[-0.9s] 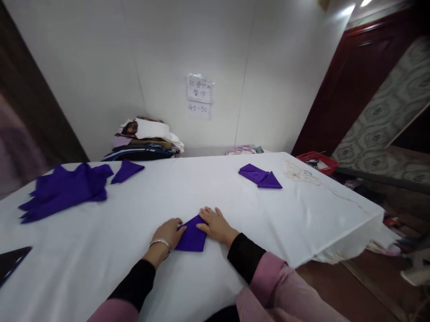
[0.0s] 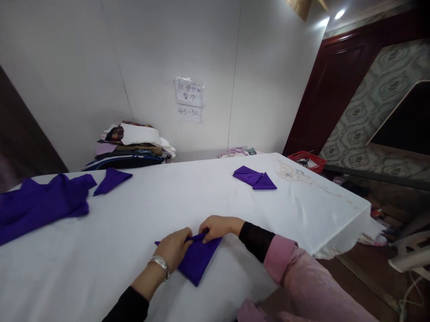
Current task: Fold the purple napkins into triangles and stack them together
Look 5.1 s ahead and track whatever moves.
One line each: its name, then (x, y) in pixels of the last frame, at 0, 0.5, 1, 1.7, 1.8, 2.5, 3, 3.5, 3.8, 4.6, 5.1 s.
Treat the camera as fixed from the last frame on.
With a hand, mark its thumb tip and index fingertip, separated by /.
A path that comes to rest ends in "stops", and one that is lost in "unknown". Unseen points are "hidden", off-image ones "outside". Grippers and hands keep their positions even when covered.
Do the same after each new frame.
purple cloth napkin: (196, 255) (209, 245) (198, 239) (194, 256) (194, 256) (189, 250) (222, 205) (237, 185) (238, 186) (237, 184) (236, 182)
left hand: (190, 242)/(193, 241) (195, 231)/(194, 219) (193, 226)/(195, 221) (186, 222)/(186, 222) (185, 222)/(185, 224) (177, 221)/(177, 224) (175, 220)/(172, 219) (178, 222)/(176, 220) stops
right hand: (204, 245)/(198, 240) (212, 236)/(212, 237) (204, 229)/(204, 230) (201, 242)/(201, 244) (201, 243)/(200, 245) (206, 243)/(205, 243) (234, 203)/(232, 204) (247, 185)/(245, 186) (246, 186)/(246, 187) (248, 184)/(246, 184) (235, 192)/(231, 188)

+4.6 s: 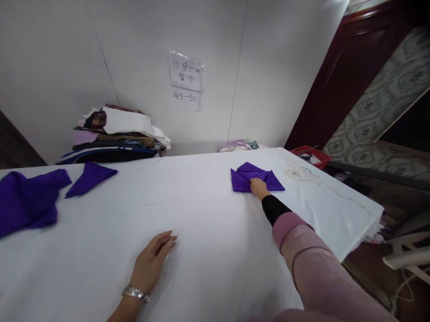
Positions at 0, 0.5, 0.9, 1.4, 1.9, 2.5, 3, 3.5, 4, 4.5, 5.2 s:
right hand: (252, 184)/(250, 184) (239, 194)/(234, 189) (248, 193)/(246, 185) (247, 194)/(246, 186) (247, 194)/(246, 186) (239, 194)/(237, 184) (250, 180)/(248, 176) (253, 183)/(252, 179) (254, 180)/(252, 180) (253, 180)/(250, 180) (251, 181)/(252, 181)

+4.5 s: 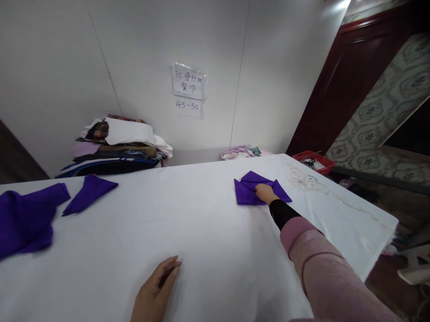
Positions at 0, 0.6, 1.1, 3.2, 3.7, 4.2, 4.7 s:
purple cloth napkin: (90, 192) (90, 192) (90, 192) (122, 213) outside (191, 296) (191, 289)
left hand: (178, 270)/(177, 260) (178, 270)/(177, 260) (177, 270)/(177, 259) (119, 234)/(122, 233) (161, 297)/(170, 285) (147, 306)/(149, 287) (160, 303)/(160, 285)
right hand: (258, 191)/(256, 191) (256, 192)/(258, 192) (258, 190)/(258, 193) (195, 285)/(182, 277) (179, 286)/(169, 274) (220, 244)/(219, 229) (180, 316)/(176, 304)

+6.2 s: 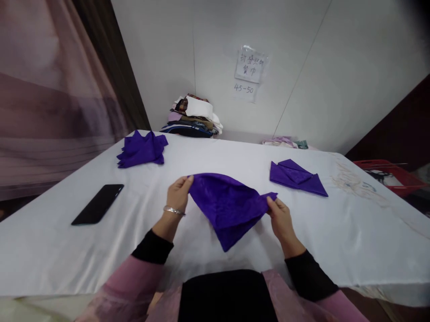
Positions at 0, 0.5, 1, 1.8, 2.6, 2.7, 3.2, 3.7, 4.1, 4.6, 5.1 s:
purple cloth napkin: (228, 207) (224, 197) (203, 199) (197, 205) (214, 184) (210, 192) (206, 202) (197, 199) (184, 197) (179, 202) (196, 149)
left hand: (196, 179)/(196, 185) (169, 180)/(171, 182) (149, 179)/(149, 179) (136, 194)/(134, 197) (143, 205)/(144, 203) (149, 221)/(149, 218) (146, 229)/(144, 228) (128, 206)/(114, 199) (213, 227)/(216, 227) (137, 239)/(139, 235) (127, 82)/(144, 93)
right hand: (267, 200)/(265, 204) (275, 192)/(272, 194) (241, 208)/(237, 188) (225, 220)/(225, 215) (278, 194)/(273, 191) (270, 207)/(264, 205) (269, 239)/(259, 238) (243, 234)/(237, 234) (215, 228)/(208, 210) (235, 198)/(227, 195) (287, 125)/(286, 120)

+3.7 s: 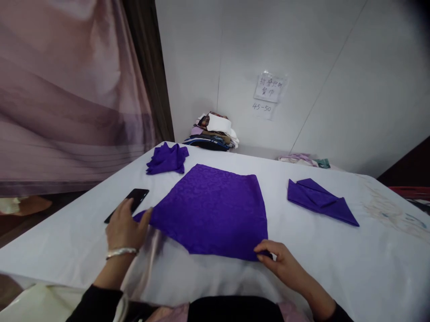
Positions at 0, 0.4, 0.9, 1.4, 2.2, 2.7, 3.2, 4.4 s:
purple cloth napkin: (215, 210) (205, 207) (201, 211) (219, 162) (228, 224) (227, 216) (225, 206) (226, 208)
left hand: (154, 210)/(144, 201) (230, 242)/(232, 243) (166, 243)/(168, 239) (174, 107)/(183, 114) (160, 234)/(163, 229) (180, 201)/(178, 205) (181, 195)/(179, 199) (200, 208)/(197, 198)
right hand: (259, 255)/(254, 254) (231, 243)/(226, 223) (251, 214)/(243, 210) (309, 143)/(307, 139) (309, 257)/(301, 251) (279, 207)/(278, 204) (263, 191)/(263, 191) (226, 208)/(226, 196)

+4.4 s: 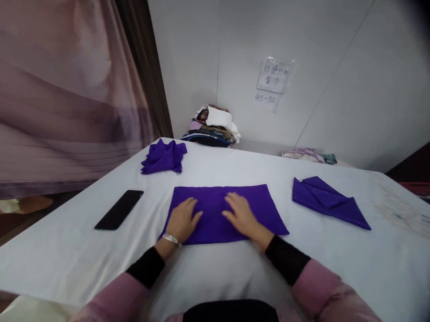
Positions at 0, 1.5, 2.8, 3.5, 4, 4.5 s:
right hand: (226, 212)/(226, 198) (258, 192)/(262, 186) (273, 225)/(275, 213) (254, 242)/(255, 223) (208, 216)/(212, 198) (244, 191)/(249, 184)

